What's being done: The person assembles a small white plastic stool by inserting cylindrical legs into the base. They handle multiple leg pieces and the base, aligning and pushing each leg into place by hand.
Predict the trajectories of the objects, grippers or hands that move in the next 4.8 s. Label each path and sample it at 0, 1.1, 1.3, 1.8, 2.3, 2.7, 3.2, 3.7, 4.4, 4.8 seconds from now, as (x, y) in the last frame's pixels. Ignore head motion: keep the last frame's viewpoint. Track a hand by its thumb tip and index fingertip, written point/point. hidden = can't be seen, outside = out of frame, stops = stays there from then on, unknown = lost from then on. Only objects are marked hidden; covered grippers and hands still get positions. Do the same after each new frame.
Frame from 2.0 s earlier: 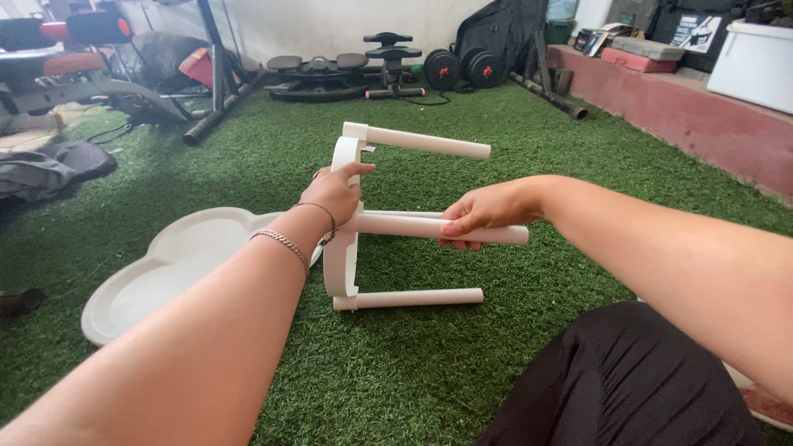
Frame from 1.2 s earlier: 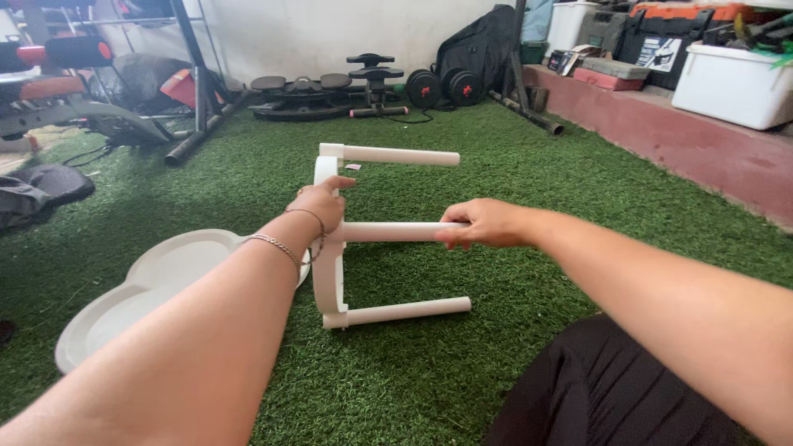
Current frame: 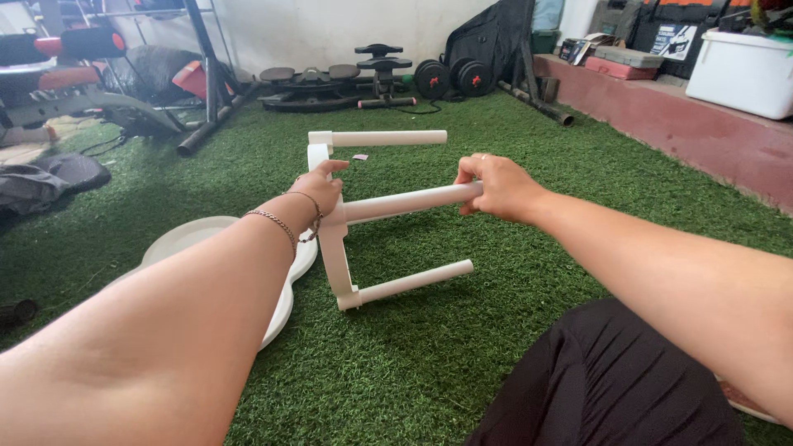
white plastic stool base: (331, 227) (321, 220) (322, 222) (331, 220) (331, 220) (321, 216) (327, 219) (334, 195) (317, 211) (345, 252)
white cylindrical stool leg: (419, 199) (390, 185) (387, 197) (415, 207) (413, 217) (580, 169) (695, 285) (687, 309) stops
white cylindrical stool leg: (389, 138) (389, 138) (389, 138) (389, 138) (389, 138) (389, 138) (389, 138) (389, 138) (409, 137) (408, 186)
left hand: (337, 183)/(343, 165) (318, 174)/(332, 159) (324, 175)/(341, 161) (341, 181)/(356, 166) (331, 185)/(349, 169) (308, 185)/(322, 168) (318, 189)/(331, 172) (354, 238)/(361, 208) (341, 151)/(325, 110) (362, 204)/(347, 175)
right hand: (460, 207)/(464, 188) (440, 199)/(441, 177) (438, 200)/(442, 198) (469, 213)/(464, 206) (456, 233)/(449, 237) (610, 227)/(616, 211) (709, 293)/(720, 285) (502, 129)/(509, 98) (373, 150)/(381, 140) (395, 202)/(406, 202)

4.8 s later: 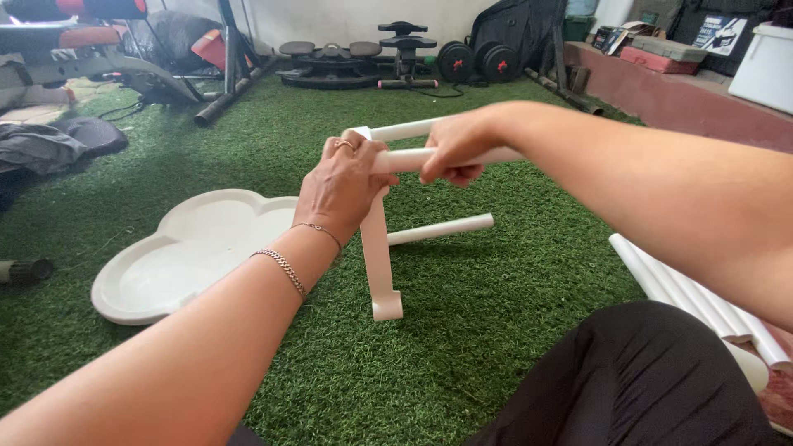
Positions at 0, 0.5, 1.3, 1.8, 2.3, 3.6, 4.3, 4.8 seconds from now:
white plastic stool base: (374, 229) (373, 229) (370, 230) (373, 228) (364, 225) (356, 226) stops
white cylindrical stool leg: (456, 156) (482, 170) (471, 186) (486, 182) (464, 191) (441, 179) (425, 201) (435, 194)
left hand: (396, 179)/(381, 147) (397, 188)/(385, 158) (393, 193)/(386, 164) (399, 198)/(389, 174) (378, 194)/(373, 170) (359, 186)/(352, 153) (357, 178)/(352, 151) (362, 176)/(358, 145)
right hand: (428, 179)/(439, 180) (428, 177)/(447, 173) (423, 204)/(452, 209) (427, 201)/(454, 192) (460, 192)/(502, 215) (508, 173)/(508, 182) (483, 194)/(506, 204) (491, 205)/(501, 187)

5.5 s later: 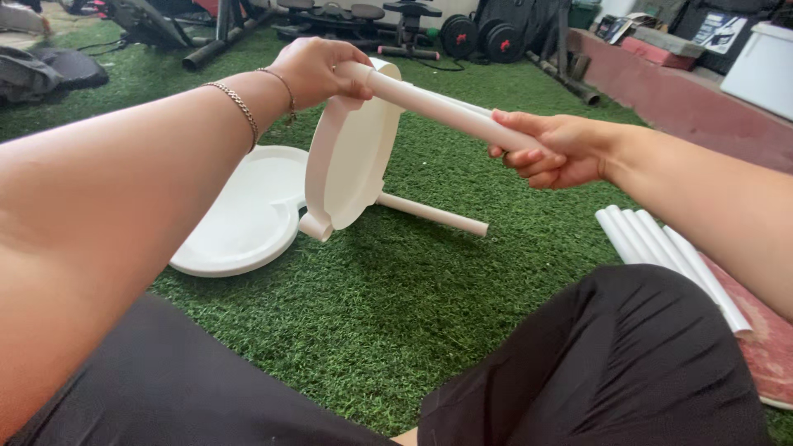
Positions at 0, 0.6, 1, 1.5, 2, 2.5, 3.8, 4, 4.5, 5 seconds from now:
white plastic stool base: (353, 151) (356, 153) (354, 154) (354, 150) (357, 151) (356, 150) (376, 149) (389, 146) (442, 148) (399, 107)
white cylindrical stool leg: (456, 116) (457, 103) (463, 117) (468, 106) (474, 112) (467, 103) hidden hidden hidden hidden
white cylindrical stool leg: (470, 95) (470, 95) (470, 95) (470, 95) (470, 95) (470, 95) (470, 95) (470, 95) (523, 137) (532, 45)
left hand: (368, 101)/(365, 69) (370, 97)/(370, 67) (371, 101)/(370, 71) (375, 93)/(374, 66) (376, 95)/(375, 67) (369, 97)/(367, 70) (372, 121)/(359, 94) (394, 149)/(383, 114) (449, 221)/(436, 170) (428, 53)/outside
right hand: (497, 115)/(498, 156) (507, 115)/(513, 135) (515, 128)/(524, 164) (515, 127)/(526, 136) (534, 109)/(519, 149) (520, 106)/(517, 132) unknown

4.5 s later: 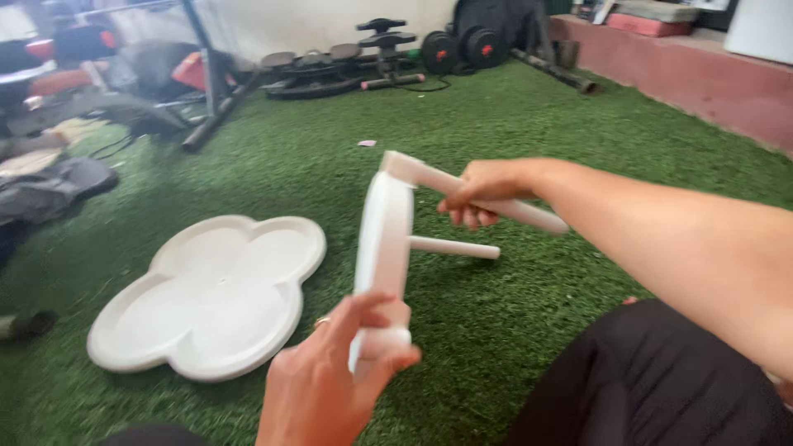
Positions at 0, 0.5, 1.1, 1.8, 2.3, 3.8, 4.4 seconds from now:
white plastic stool base: (384, 258) (340, 211) (344, 272) (345, 246) (354, 257) (332, 275) (324, 281)
white cylindrical stool leg: (489, 201) (466, 124) (443, 210) (425, 230) (450, 209) (452, 179) (415, 188)
left hand: (403, 340)/(381, 285) (359, 153)/(338, 100) (357, 219)/(356, 192) (348, 193)/(339, 143) (349, 195)/(340, 194) (363, 178)/(357, 162) (352, 183)/(346, 168)
right hand: (447, 206)/(457, 205) (409, 152)/(422, 136) (417, 231)/(436, 226) (414, 248)/(422, 239) (409, 216)/(419, 207) (425, 176)/(451, 196) (429, 204)/(462, 186)

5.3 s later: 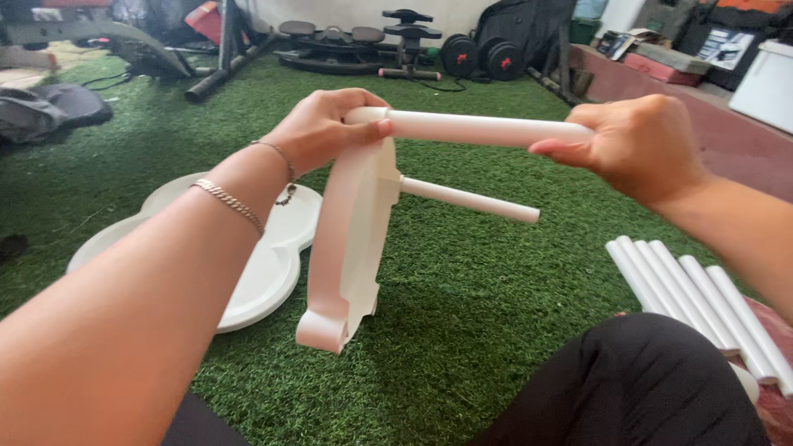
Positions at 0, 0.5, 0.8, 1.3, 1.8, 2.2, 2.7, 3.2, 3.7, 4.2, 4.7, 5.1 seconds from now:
white cylindrical stool leg: (493, 130) (488, 123) (491, 128) (503, 147) (486, 138) (502, 142) (486, 136) (497, 142) (502, 128) (513, 139) (519, 132) (510, 149)
left hand: (393, 130)/(389, 116) (382, 127)/(371, 111) (388, 130)/(376, 114) (393, 137)/(387, 120) (395, 130)/(387, 116) (394, 130)/(386, 117) (389, 128)/(383, 117) (398, 132)/(390, 120) (399, 128)/(390, 116) (405, 132)/(397, 120) (409, 130)/(401, 119) (403, 136)/(395, 124)
right hand: (546, 159)/(575, 154) (583, 98)/(552, 146) (568, 106)/(548, 127) (545, 163)/(554, 166) (491, 151)/(503, 142) (515, 155)/(536, 176) (511, 164)/(548, 142) (555, 159)/(549, 163) (570, 151)/(564, 131) (581, 147)/(571, 147) (591, 149)/(589, 128) (585, 157)/(570, 170)

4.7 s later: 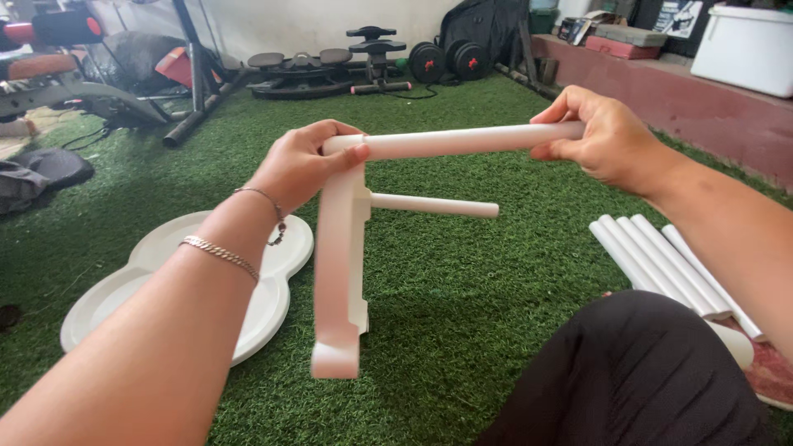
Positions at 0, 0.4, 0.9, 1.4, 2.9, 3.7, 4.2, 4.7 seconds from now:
white plastic stool base: (341, 254) (338, 256) (329, 255) (340, 262) (367, 269) (354, 278) (364, 277) (354, 274)
white cylindrical stool leg: (476, 139) (469, 156) (642, 244) (778, 313) hidden hidden hidden hidden
white cylindrical stool leg: (434, 204) (434, 204) (434, 204) (434, 204) (464, 127) (455, 158) (480, 160) (497, 162)
left hand: (367, 152)/(360, 141) (361, 158)/(355, 147) (330, 151)/(327, 143) (347, 161)/(334, 143) (379, 160)/(348, 159) (345, 182)/(340, 156) (367, 183)/(360, 155) (337, 181)/(325, 152)
right hand: (544, 147)/(540, 127) (539, 156)/(529, 168) unknown

